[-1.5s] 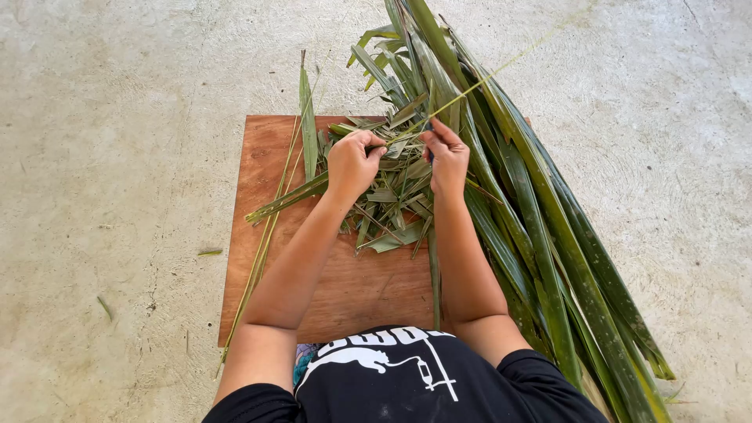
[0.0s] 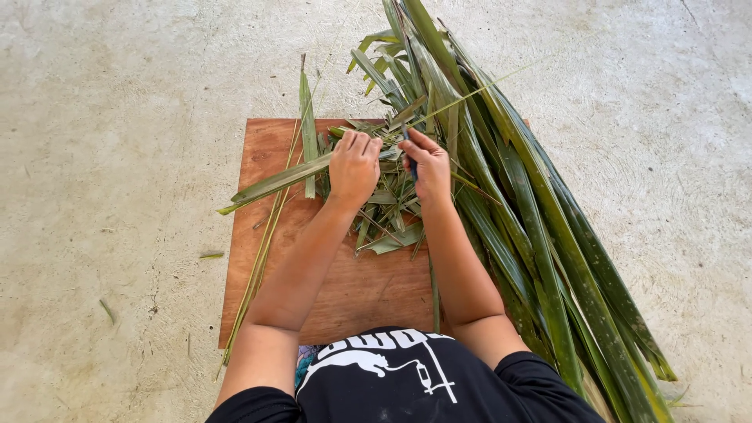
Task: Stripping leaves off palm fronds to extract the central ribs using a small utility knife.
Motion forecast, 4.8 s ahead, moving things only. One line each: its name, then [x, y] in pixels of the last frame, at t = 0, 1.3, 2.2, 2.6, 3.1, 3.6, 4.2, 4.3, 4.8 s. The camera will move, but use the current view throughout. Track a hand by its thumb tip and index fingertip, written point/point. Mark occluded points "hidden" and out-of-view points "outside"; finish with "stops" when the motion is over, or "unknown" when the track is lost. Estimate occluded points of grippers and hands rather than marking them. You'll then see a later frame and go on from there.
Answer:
blue utility knife: [410, 155] [409, 169] [413, 122] [449, 125] [386, 161] [398, 159] [405, 151] [417, 144] [390, 166]
palm leaflet with long thin rib: [392, 132] [389, 128] [400, 123] [395, 127] [393, 133] [400, 139] [404, 136] [407, 139] [403, 142]
left hand: [378, 150]/[378, 140] [380, 147]/[383, 139] [380, 144]/[379, 144] [371, 149]/[369, 146] [373, 153]/[374, 150] [380, 160]/[379, 153] [376, 167]/[379, 156] [377, 166]/[378, 157] [378, 165]/[377, 162]
right hand: [406, 143]/[407, 129] [401, 139]/[399, 128] [416, 120]/[415, 107] [446, 98]/[448, 87] [385, 159]/[394, 135] [397, 154]/[404, 135] [403, 147]/[410, 133] [412, 141]/[412, 134] [387, 164]/[390, 150]

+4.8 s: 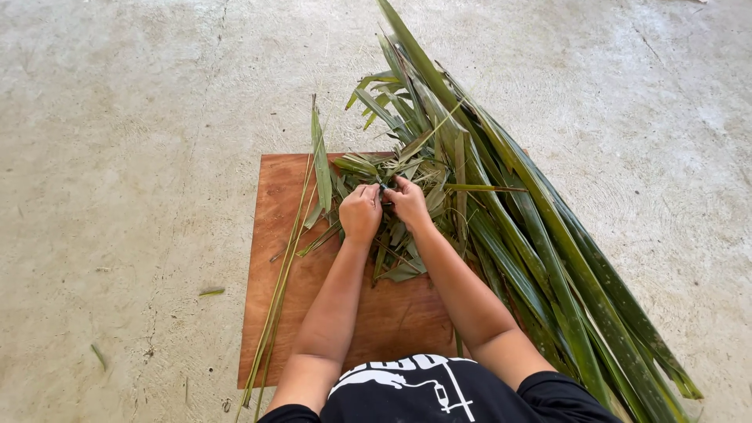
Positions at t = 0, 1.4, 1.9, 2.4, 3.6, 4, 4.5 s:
blue utility knife: [387, 190] [386, 194] [400, 179] [420, 158] [390, 187] [414, 167] [400, 194]
right hand: [384, 188]/[386, 175] [384, 195]/[397, 174] [396, 181]/[413, 160] [419, 164]/[432, 144] [393, 188]/[389, 182] [414, 173]/[422, 154] [395, 188]/[395, 168]

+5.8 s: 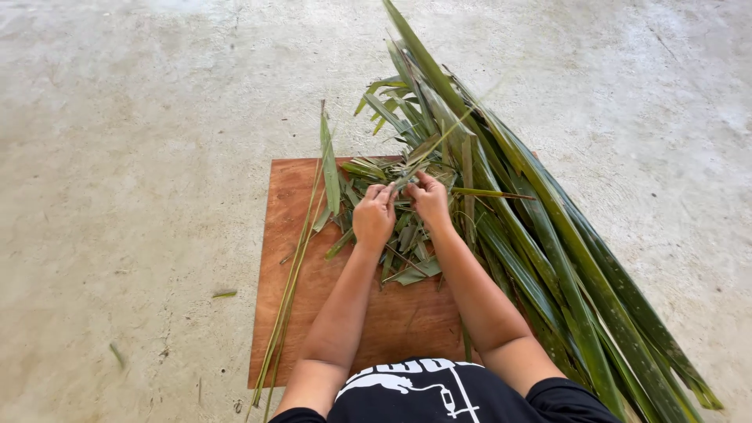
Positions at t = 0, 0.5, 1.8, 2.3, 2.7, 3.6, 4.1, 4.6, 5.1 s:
blue utility knife: [415, 184] [426, 177] [419, 215] [416, 217] [425, 186] [452, 175] [422, 210] [408, 216] [400, 193]
palm leaflet with long thin rib: [410, 170] [416, 168] [418, 174] [418, 170] [420, 177] [414, 167] [406, 165] [406, 153] [408, 161]
left hand: [394, 191]/[393, 182] [398, 190]/[397, 180] [395, 199]/[397, 187] [392, 199]/[396, 189] [395, 201]/[401, 192] [390, 198]/[391, 182] [387, 189]/[375, 168] [385, 186]/[373, 162] [386, 194]/[389, 176]
right hand: [408, 185]/[408, 170] [423, 173]/[421, 160] [409, 191]/[406, 182] [408, 194]/[405, 183] [421, 181]/[423, 171] [450, 172]/[449, 163] [418, 183]/[416, 169] [400, 192]/[396, 178] [398, 194]/[396, 181]

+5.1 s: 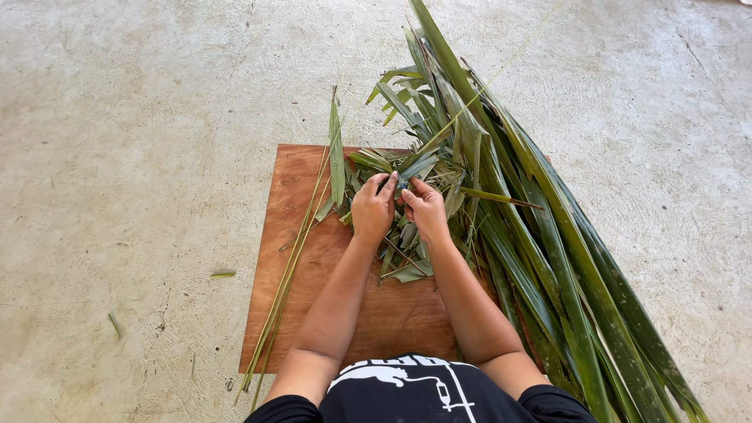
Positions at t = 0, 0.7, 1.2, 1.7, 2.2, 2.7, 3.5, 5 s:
blue utility knife: [405, 189] [402, 191] [409, 190] [461, 168] [407, 188] [409, 192] [461, 154] [447, 161]
palm leaflet with long thin rib: [416, 157] [415, 164] [420, 170] [425, 167] [420, 161] [415, 161] [424, 170] [424, 164]
left hand: [392, 190]/[395, 172] [391, 189]/[391, 179] [399, 190]/[399, 180] [395, 190]/[397, 179] [390, 183]/[392, 176] [389, 186]/[392, 185] stops
right hand: [403, 191]/[402, 177] [403, 191]/[397, 185] [405, 191]/[401, 188] [457, 172]/[460, 157] [408, 192]/[406, 177] [408, 197]/[403, 180] [457, 157]/[461, 143] [448, 160]/[465, 143]

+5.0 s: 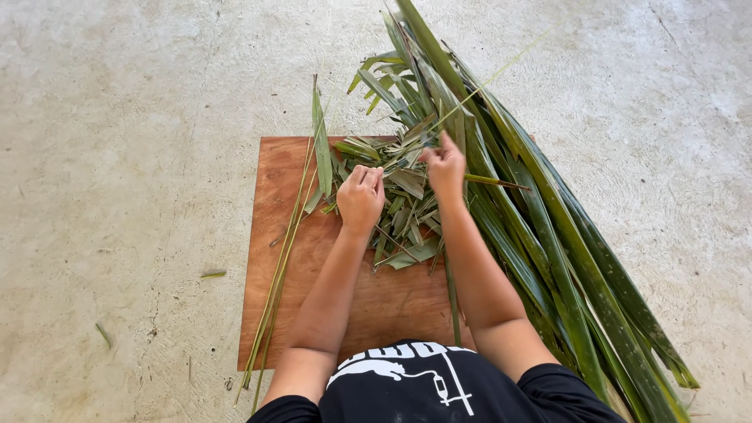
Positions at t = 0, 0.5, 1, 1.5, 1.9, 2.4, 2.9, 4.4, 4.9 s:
blue utility knife: [430, 146] [428, 143] [429, 138] [402, 164] [434, 133] [410, 153] [403, 165] [393, 166] [403, 168]
palm leaflet with long thin rib: [407, 149] [405, 150] [403, 150] [405, 147] [407, 148] [404, 149] [402, 149] [388, 140] [391, 142]
right hand: [430, 144]/[447, 127] [424, 150]/[439, 126] [428, 152]/[439, 121] [397, 167]/[396, 154] [429, 137]/[430, 126] [409, 160]/[409, 144] [405, 169]/[403, 155] [387, 171]/[386, 152] [392, 167]/[390, 151]

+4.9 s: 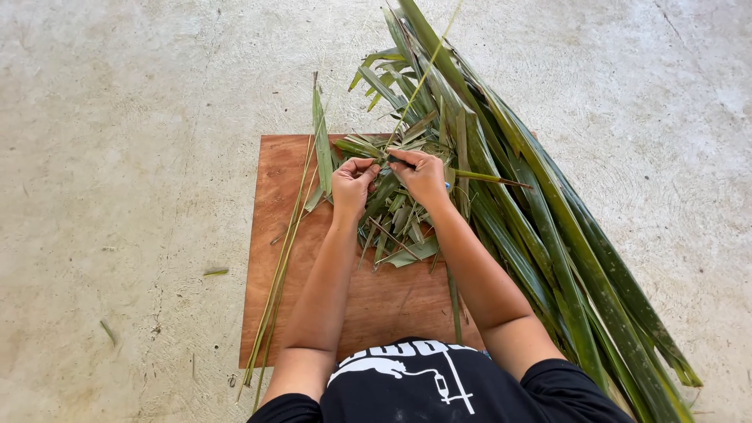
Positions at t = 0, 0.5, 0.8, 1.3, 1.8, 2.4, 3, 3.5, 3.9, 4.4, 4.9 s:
blue utility knife: [404, 165] [406, 152] [423, 139] [405, 157] [459, 119] [398, 200] [412, 177] [393, 152] [434, 129] [438, 130] [398, 165]
palm leaflet with long thin rib: [391, 139] [399, 139] [404, 140] [398, 141] [392, 135] [342, 148] [329, 173] [329, 185] [330, 200] [329, 203] [323, 189]
left hand: [378, 166]/[375, 162] [377, 165]/[375, 161] [377, 167]/[374, 163] [377, 167]/[378, 167] [370, 166]/[370, 164] [370, 149]/[365, 146] [364, 150]/[364, 141] [373, 148]/[373, 146] [372, 164]/[373, 164] [369, 171]/[372, 170] [365, 158]/[362, 154]
right hand: [393, 164]/[391, 148] [401, 155]/[400, 144] [418, 143]/[417, 130] [403, 162]/[398, 146] [455, 121]/[458, 108] [401, 174]/[392, 159] [417, 144]/[412, 137] [389, 157]/[401, 152] [429, 129]/[452, 102] [436, 125]/[436, 116] [390, 171]/[428, 122]

